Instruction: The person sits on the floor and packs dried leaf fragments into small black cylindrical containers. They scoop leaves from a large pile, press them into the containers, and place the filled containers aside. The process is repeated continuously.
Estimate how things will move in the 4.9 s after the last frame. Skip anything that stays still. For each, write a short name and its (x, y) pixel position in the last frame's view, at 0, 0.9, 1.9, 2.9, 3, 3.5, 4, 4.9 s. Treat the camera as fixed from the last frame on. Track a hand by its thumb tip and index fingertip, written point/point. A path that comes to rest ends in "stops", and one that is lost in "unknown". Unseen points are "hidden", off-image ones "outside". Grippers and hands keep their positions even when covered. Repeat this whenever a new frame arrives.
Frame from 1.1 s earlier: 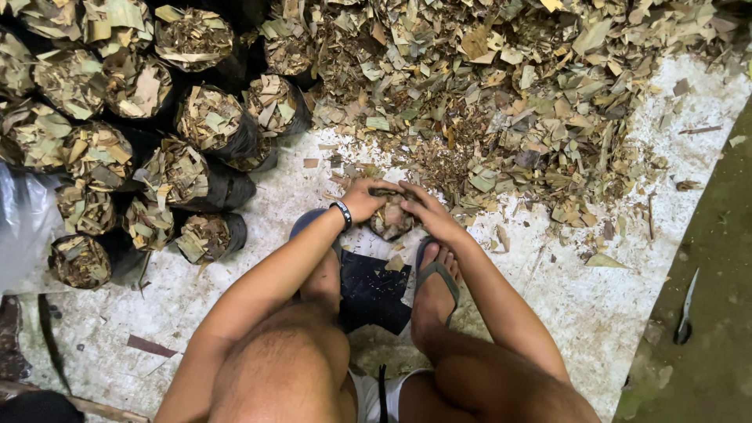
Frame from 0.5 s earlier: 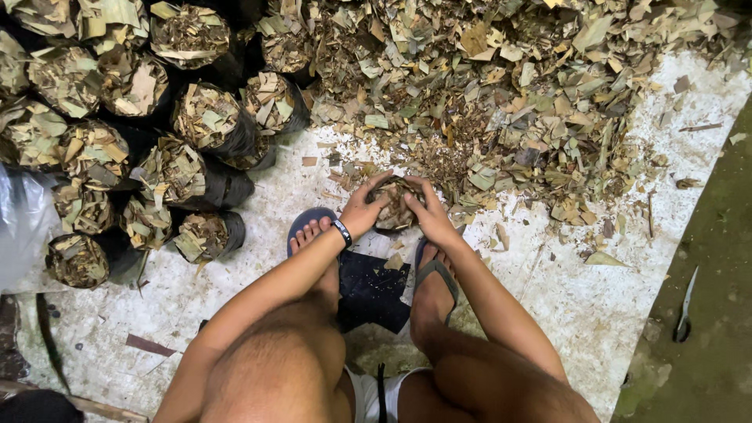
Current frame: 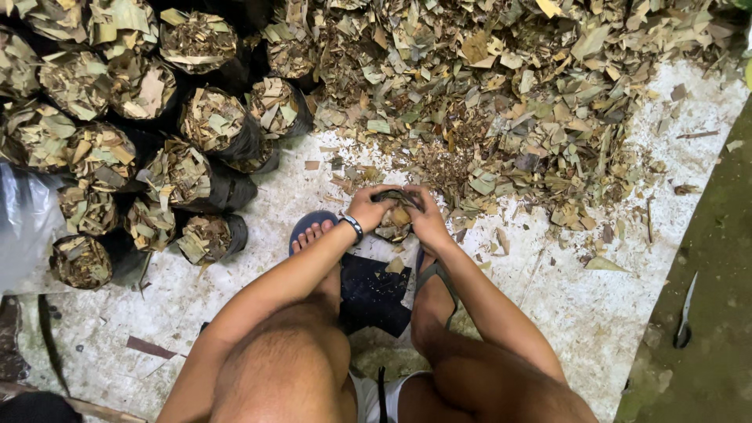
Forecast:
left hand: (396, 201)/(401, 187) (398, 203)/(403, 189) (397, 201)/(390, 176) (399, 202)/(390, 185) (402, 204)/(393, 185) (394, 196)/(395, 177) (361, 181)/(353, 165) (387, 210)/(387, 188)

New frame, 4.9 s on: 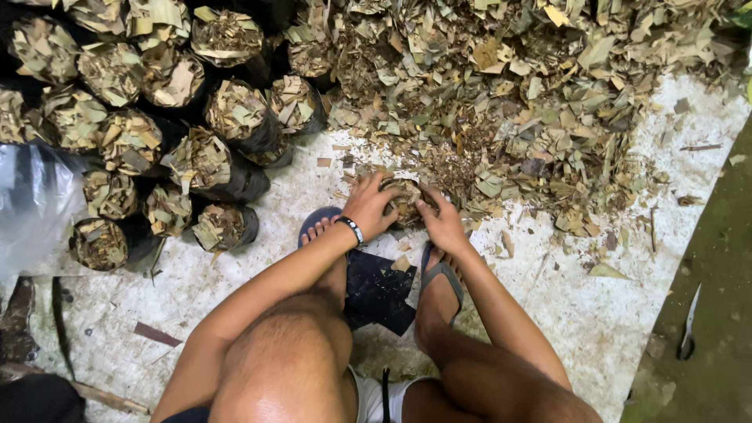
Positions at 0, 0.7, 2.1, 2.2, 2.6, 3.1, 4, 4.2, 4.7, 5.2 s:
black planting bag filled with dried leaves: (403, 203) (365, 122) outside stops
empty flat black plastic bag: (381, 291) (381, 291) (368, 262) (376, 250) (463, 186) (555, 115) (517, 213) (524, 199) (517, 214) (519, 209)
left hand: (398, 211)/(399, 189) (360, 215)/(357, 205) (368, 206)/(369, 189) (377, 206)/(377, 191) (447, 168)/(437, 131) (491, 98)/(480, 84) (489, 206)/(502, 186) (511, 203)/(511, 181) (496, 202)/(502, 183) (509, 199)/(506, 176)
right hand: (420, 202)/(421, 189) (419, 111)/(418, 124) (377, 279)/(364, 261) (385, 269)/(377, 255) (461, 214)/(490, 145) (580, 164)/(573, 159) (523, 231)/(521, 221) (536, 205)/(523, 198) (523, 220)/(515, 212) (526, 219)/(540, 206)

